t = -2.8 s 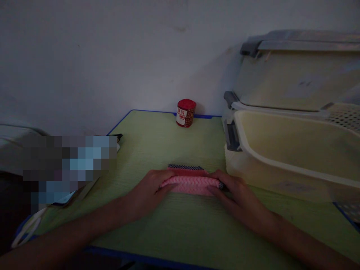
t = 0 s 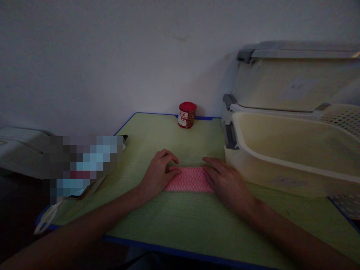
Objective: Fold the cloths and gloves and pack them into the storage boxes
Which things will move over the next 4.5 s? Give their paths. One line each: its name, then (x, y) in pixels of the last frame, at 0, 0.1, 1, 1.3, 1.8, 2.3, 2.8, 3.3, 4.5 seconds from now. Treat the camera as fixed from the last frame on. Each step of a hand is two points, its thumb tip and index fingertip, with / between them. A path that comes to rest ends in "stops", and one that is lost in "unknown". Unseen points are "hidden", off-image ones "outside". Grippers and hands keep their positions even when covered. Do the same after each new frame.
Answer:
folded pink zigzag cloth bundle: (190, 179) (191, 179) (193, 177) (193, 176) (192, 175) (193, 169) stops
left hand: (177, 167)/(178, 164) (178, 166)/(179, 165) (191, 192)/(194, 170) (191, 195)/(193, 167) (190, 195)/(191, 166) (181, 172)/(184, 169) (183, 162)/(177, 169) (180, 160)/(172, 169) (180, 158)/(173, 166)
right hand: (208, 170)/(203, 170) (209, 173)/(199, 168) (201, 177)/(193, 165) (197, 184)/(193, 164) (197, 182)/(193, 163) (208, 172)/(200, 168) (201, 169)/(206, 161) (201, 173)/(207, 168) (201, 172)/(203, 178)

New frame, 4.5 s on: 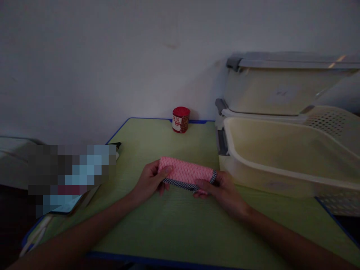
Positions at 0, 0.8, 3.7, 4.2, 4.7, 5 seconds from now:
folded pink zigzag cloth bundle: (187, 174) (312, 168) (252, 164) (244, 162) (245, 157) (245, 154)
right hand: (194, 180)/(196, 185) (325, 174)/(323, 180) (295, 173)/(267, 182) (284, 167)/(260, 181) unknown

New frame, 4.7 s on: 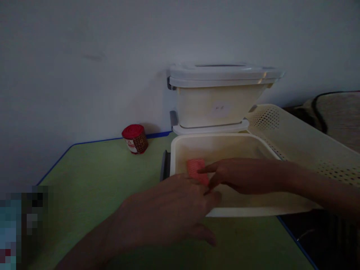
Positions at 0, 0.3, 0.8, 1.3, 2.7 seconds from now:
red roll with gold-printed wrapper: (135, 140) (135, 140) (134, 139) (136, 138) (128, 179)

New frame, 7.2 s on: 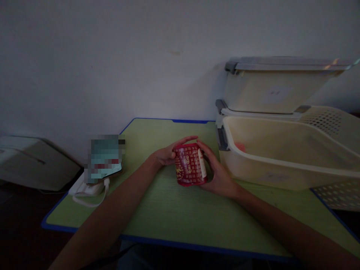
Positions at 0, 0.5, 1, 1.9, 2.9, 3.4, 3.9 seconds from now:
red roll with gold-printed wrapper: (190, 165) (193, 159) (196, 157) (185, 139) (291, 133) (285, 143) (274, 154)
left hand: (174, 155)/(196, 138) (185, 148)/(197, 136) (190, 146)/(198, 137) (177, 92)/(200, 111) (307, 109)/(275, 107) (262, 147)/(249, 154) (235, 135)/(240, 123)
right hand: (191, 183)/(198, 142) (191, 182)/(201, 137) (192, 170)/(206, 136) (189, 144)/(200, 111) (294, 117)/(294, 106) (283, 146)/(281, 125) (279, 161)/(264, 137)

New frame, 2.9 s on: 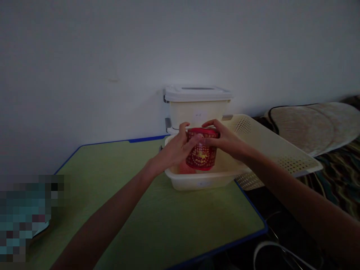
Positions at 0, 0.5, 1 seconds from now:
red roll with gold-printed wrapper: (201, 149) (208, 152) (206, 160)
left hand: (201, 134)/(194, 128) (189, 161)/(184, 168) (174, 152)/(179, 140)
right hand: (198, 139)/(203, 128) (206, 156)/(205, 138) (208, 166)/(200, 147)

